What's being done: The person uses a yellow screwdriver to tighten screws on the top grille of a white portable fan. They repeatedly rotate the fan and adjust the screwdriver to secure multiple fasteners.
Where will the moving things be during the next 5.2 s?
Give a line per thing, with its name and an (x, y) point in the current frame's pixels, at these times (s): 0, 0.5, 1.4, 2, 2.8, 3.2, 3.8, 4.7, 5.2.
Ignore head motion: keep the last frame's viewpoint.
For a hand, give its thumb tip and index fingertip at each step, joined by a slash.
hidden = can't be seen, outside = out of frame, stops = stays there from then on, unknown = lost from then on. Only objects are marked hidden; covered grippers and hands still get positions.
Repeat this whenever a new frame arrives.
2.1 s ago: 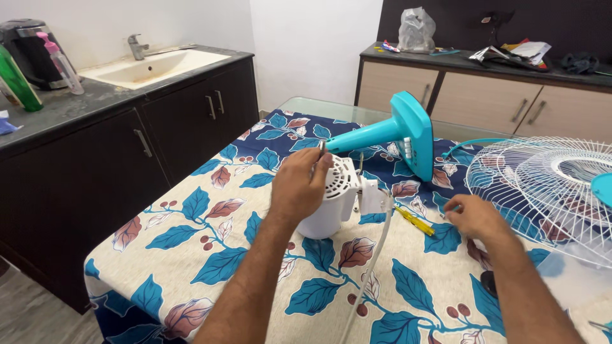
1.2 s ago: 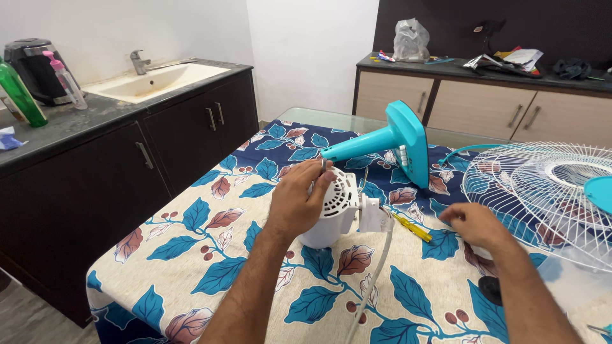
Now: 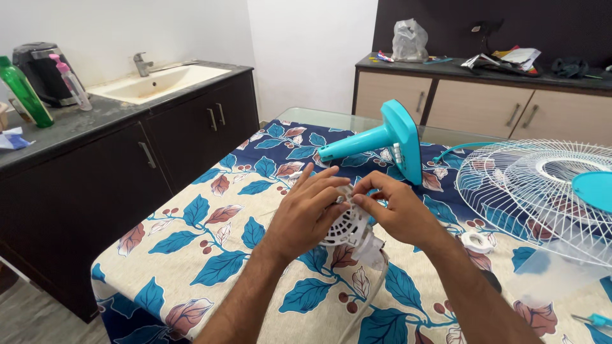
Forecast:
white fan motor housing: (346, 226) (339, 220) (338, 212) (336, 213) (346, 225) (346, 227) (349, 227) (350, 226) (353, 231)
left hand: (348, 210)/(346, 198) (331, 198)/(331, 195) (335, 195)/(337, 189) (321, 187)/(314, 197) (346, 198)/(342, 199) (350, 195)/(341, 199) (352, 194)/(344, 201) (356, 190)/(346, 197) (362, 193)/(354, 199)
right hand: (355, 200)/(355, 198) (345, 207)/(348, 201) (371, 178)/(367, 179) (363, 179)/(365, 177) (367, 194)/(370, 189) (356, 200)/(361, 194) (360, 213)/(362, 205) (366, 221)/(362, 211) (366, 227)/(367, 223)

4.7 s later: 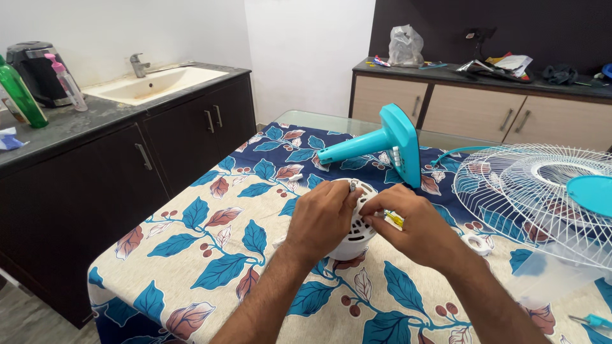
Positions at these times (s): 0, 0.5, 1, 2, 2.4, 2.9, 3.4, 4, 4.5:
white fan motor housing: (354, 229) (357, 234) (360, 235) (361, 234) (362, 236) (363, 237) (362, 238) (362, 227) (364, 223)
yellow screwdriver: (394, 219) (394, 219) (394, 219) (394, 219) (394, 219) (394, 219) (394, 219) (394, 219) (446, 194)
left hand: (360, 193)/(350, 200) (366, 196)/(358, 203) (369, 195)/(359, 202) (370, 194)/(358, 203) (371, 195)/(359, 204) (373, 197)/(362, 206) (372, 195)/(362, 203) (367, 189)/(358, 199) (371, 189)/(362, 197)
right hand: (369, 224)/(365, 214) (369, 230)/(370, 226) (367, 231)/(369, 224) (368, 225)/(371, 221) (367, 233)/(370, 227) (370, 233)/(374, 230) (369, 229)/(372, 225) (440, 203)/(444, 199) (447, 192)/(453, 183)

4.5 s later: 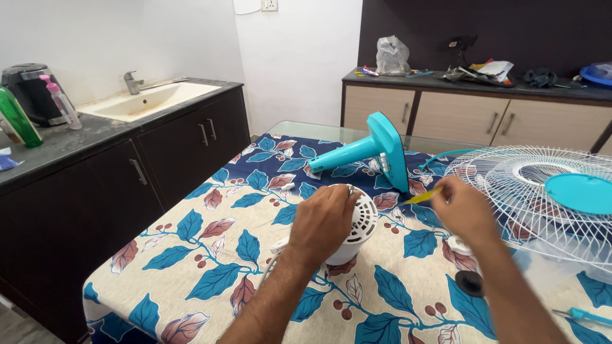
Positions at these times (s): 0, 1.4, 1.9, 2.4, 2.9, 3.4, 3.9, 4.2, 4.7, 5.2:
yellow screwdriver: (422, 197) (380, 202) (379, 203) (401, 202) (382, 208) (378, 214) (377, 212) (378, 213) (376, 212) (373, 215)
right hand: (432, 194)/(438, 186) (397, 194)/(392, 178) (381, 200)/(381, 179) (383, 198)/(385, 178) (362, 189)/(377, 184) (372, 201)/(383, 191) (370, 199)/(386, 187) (370, 202)/(383, 190) (372, 199)/(391, 196) (368, 201)/(383, 197)

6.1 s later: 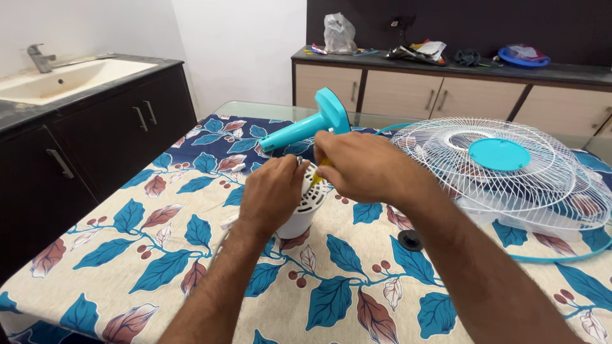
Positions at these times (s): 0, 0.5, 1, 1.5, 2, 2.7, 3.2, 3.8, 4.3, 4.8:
yellow screwdriver: (319, 173) (295, 172) (269, 176) (266, 173) (252, 165) (240, 167) (245, 164) (229, 177) (232, 174) (257, 179)
right hand: (313, 171)/(327, 164) (312, 169)/(332, 167) (318, 174)/(325, 169) (305, 162)/(325, 162) (312, 171)/(336, 169) (298, 164)/(316, 164) (304, 175)/(322, 168) (306, 176)/(329, 175) (301, 167)/(320, 169) (320, 165)/(347, 180)

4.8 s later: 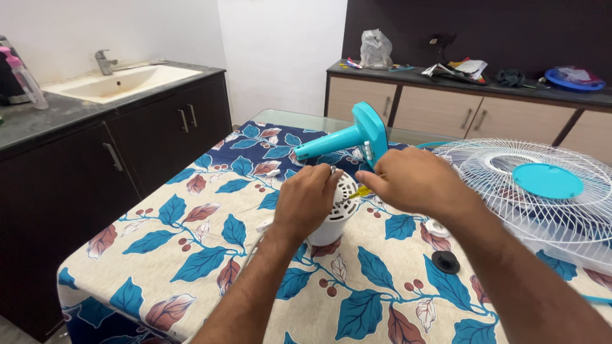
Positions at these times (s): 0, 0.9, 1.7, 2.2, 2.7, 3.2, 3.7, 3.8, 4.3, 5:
white fan motor housing: (334, 212) (320, 206) (313, 187) (326, 191) (323, 192) (338, 195) (341, 200) (341, 200) (333, 202) (331, 202)
yellow screwdriver: (362, 190) (410, 199) (406, 190) (416, 190) (352, 196) stops
left hand: (340, 176)/(330, 184) (327, 162)/(333, 170) (330, 160)/(330, 162) (342, 160)/(339, 162) (351, 154)/(336, 171) (357, 175)/(359, 177) (361, 186)/(361, 180) (363, 188)/(357, 176) (351, 176)/(335, 172) (358, 171)/(342, 166)
right hand: (362, 181)/(387, 197) (402, 216)/(399, 206) (401, 212)/(394, 208) (401, 203)/(401, 201) (381, 220)/(379, 213) (382, 204)/(383, 201) (379, 184)/(371, 188) (375, 182)/(364, 183) (363, 175)/(357, 178) (351, 199)/(350, 194)

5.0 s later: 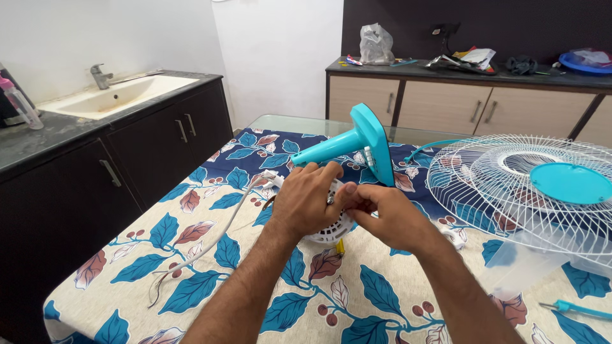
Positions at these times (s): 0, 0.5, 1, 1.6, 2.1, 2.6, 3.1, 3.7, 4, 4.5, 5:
white fan motor housing: (327, 222) (325, 224) (322, 224) (321, 223) (321, 224) (323, 221) (316, 220) (315, 214) (314, 209) (321, 208) (324, 208)
left hand: (355, 186)/(338, 179) (355, 187)/(336, 181) (350, 182)/(333, 178) (349, 180)/(333, 179) (349, 181)/(332, 177) (349, 177)/(333, 178) (341, 189)/(323, 181) (322, 195)/(317, 193) (318, 192)/(310, 192) (327, 190)/(318, 188) (332, 192)/(321, 192)
right hand: (349, 216)/(348, 210) (343, 222)/(342, 213) (336, 211)/(342, 208) (335, 214)/(339, 208) (335, 215)/(338, 209) (337, 220)/(338, 209) (327, 215)/(330, 208) (323, 205)/(327, 199) (321, 209)/(325, 201) (332, 208)/(328, 198) (336, 215)/(338, 208)

